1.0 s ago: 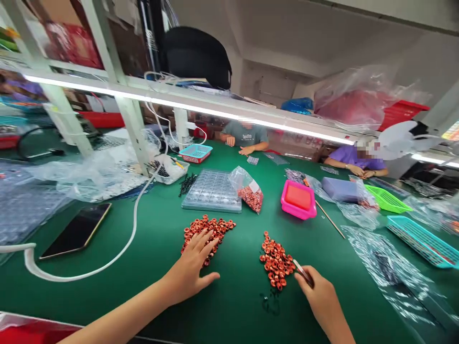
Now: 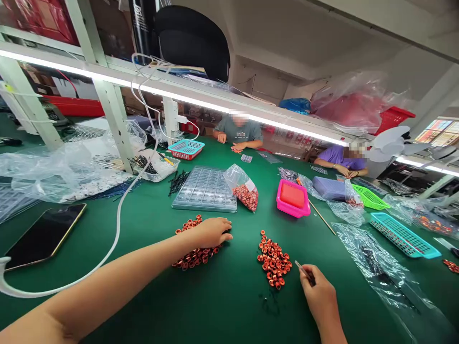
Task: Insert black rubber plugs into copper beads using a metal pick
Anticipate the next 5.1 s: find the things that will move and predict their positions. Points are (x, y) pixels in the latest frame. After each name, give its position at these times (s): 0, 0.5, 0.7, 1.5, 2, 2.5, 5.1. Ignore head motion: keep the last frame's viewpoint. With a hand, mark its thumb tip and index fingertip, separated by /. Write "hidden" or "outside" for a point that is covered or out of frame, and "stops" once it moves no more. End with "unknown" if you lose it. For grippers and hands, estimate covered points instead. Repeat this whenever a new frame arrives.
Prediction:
metal pick: (304, 272) (304, 273) (309, 272) (312, 282) (319, 277) (330, 280) hidden
large pile of copper beads: (197, 245) (196, 233) (198, 240) stops
copper bead: hidden hidden hidden hidden (254, 270) (251, 293) hidden
left hand: (232, 237)/(233, 230) (222, 252)/(228, 244) (234, 262)/(241, 253) (262, 270)/(259, 265) (257, 278)/(256, 273) (252, 300)/(254, 296) unknown
right hand: (301, 271)/(301, 272) (300, 272)/(301, 272) (304, 269)/(305, 270) (304, 277)/(307, 277) (310, 269)/(312, 271) (322, 275)/(315, 273) unknown

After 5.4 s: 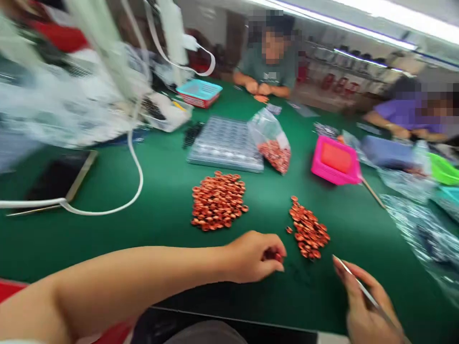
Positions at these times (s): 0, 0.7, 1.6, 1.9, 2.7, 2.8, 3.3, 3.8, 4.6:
metal pick: hidden (385, 316) (322, 312) (323, 311) (323, 310) (323, 311) (337, 312) (385, 316) (346, 296)
copper bead: (278, 257) (282, 260) (281, 258) (281, 259) (284, 260) (284, 259) (282, 258) (280, 257) (287, 248)
left hand: (286, 272)/(287, 264) (284, 266)/(285, 264) (286, 265)/(283, 262) (286, 268)/(284, 263) (286, 267)/(287, 264) (286, 267)/(287, 264) (286, 267)/(283, 263) (282, 262)/(284, 261) (292, 253)/(290, 251)

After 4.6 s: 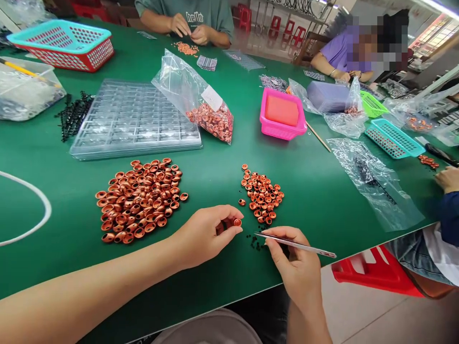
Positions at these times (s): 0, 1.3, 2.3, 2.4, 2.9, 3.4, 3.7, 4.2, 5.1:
metal pick: (296, 246) (295, 250) (292, 254) (292, 254) (292, 254) (296, 268) (290, 270) (287, 274) (285, 279)
copper bead: (237, 223) (237, 224) (238, 225) (238, 226) (238, 226) (241, 238) stops
left hand: (241, 227)/(242, 225) (238, 228)/(240, 229) (238, 230)/(241, 228) (238, 231)/(242, 228) (238, 230)/(244, 227) (243, 242)/(247, 238) stops
right hand: (271, 241)/(271, 235) (269, 245)/(270, 242) (266, 249)/(266, 246) (266, 249)/(265, 246) (265, 247)/(265, 246) (268, 255)/(272, 252) (261, 255)/(261, 253) (259, 257)/(258, 253) (256, 257)/(255, 254)

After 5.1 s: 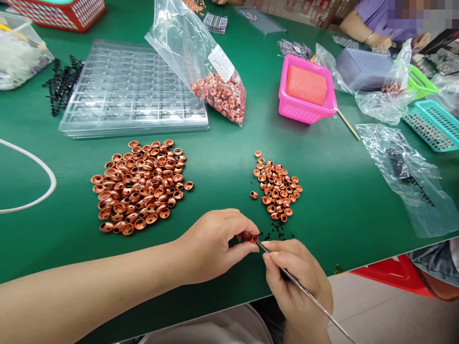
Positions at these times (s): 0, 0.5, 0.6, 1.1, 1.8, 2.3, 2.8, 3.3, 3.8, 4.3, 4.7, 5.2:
metal pick: (306, 291) (310, 291) (311, 291) (311, 289) (315, 290) (333, 273) (330, 273) (327, 273) (336, 278) stops
copper bead: (254, 238) (254, 237) (254, 237) (255, 238) (253, 248) (259, 248) (213, 212) (204, 210) (193, 207) stops
copper bead: (254, 195) (254, 195) (254, 195) (254, 195) (254, 195) (254, 195) (254, 195) (251, 208) (248, 222) (245, 238) stops
left hand: (255, 244)/(258, 240) (256, 244)/(259, 238) (256, 244)/(259, 238) (256, 244)/(260, 240) (256, 247)/(260, 253) (261, 252)/(264, 252) (209, 223)/(215, 216) (254, 196)/(262, 196) (242, 238)/(252, 239) (240, 243)/(251, 237) (240, 245)/(250, 239) (243, 250)/(242, 240)
right hand: (269, 259)/(270, 259) (272, 261)/(273, 261) (273, 260)/(273, 261) (272, 259)/(272, 259) (275, 265)/(274, 268) (294, 255)/(303, 259) (290, 257)/(299, 256) (287, 256)/(296, 257) (294, 256)/(305, 258) stops

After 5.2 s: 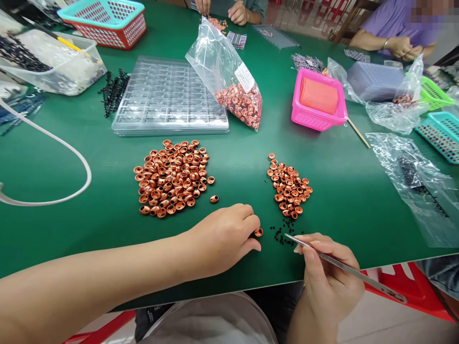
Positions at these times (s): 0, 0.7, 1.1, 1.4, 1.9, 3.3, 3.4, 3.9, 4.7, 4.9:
metal pick: (345, 268) (344, 268) (344, 268) (342, 268) (340, 261) (328, 259) (327, 259) (340, 270) (322, 265) (320, 267)
copper bead: (258, 232) (258, 234) (259, 232) (259, 232) (260, 227) (270, 224) (269, 224) (270, 228) stops
left hand: (256, 241)/(255, 233) (254, 232)/(264, 236) (256, 238)/(264, 234) (259, 241)/(257, 233) (258, 233)/(262, 232) (265, 228)/(275, 226) (266, 228)/(275, 225) (268, 231)/(274, 230) stops
right hand: (307, 247)/(316, 249) (305, 247)/(313, 249) (303, 247)/(313, 249) (303, 247)/(312, 249) (309, 246)/(315, 245) (296, 247)/(301, 244) (295, 247)/(299, 244) (299, 251)/(307, 250) (286, 248)/(291, 246) (285, 248)/(290, 246)

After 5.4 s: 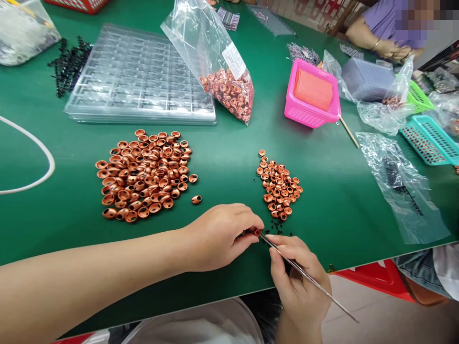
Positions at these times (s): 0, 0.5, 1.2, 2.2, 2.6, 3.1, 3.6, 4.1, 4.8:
metal pick: (309, 278) (308, 276) (302, 292) (330, 271) (333, 272) (327, 270) (327, 271) (329, 272) (326, 270)
copper bead: (257, 232) (257, 232) hidden (260, 239) (258, 235) hidden hidden hidden (183, 224)
left hand: (257, 234)/(261, 233) (256, 235)/(261, 234) (249, 238)/(252, 242) (259, 244)/(262, 242) (255, 238)/(260, 239) (206, 211)/(214, 209) (268, 205)/(275, 206) (246, 219)/(255, 219) (240, 252)/(256, 252)
right hand: (273, 254)/(278, 253) (272, 252)/(276, 251) (268, 261)/(264, 258) (297, 253)/(306, 256) (297, 251)/(307, 256) (291, 253)/(301, 254) stops

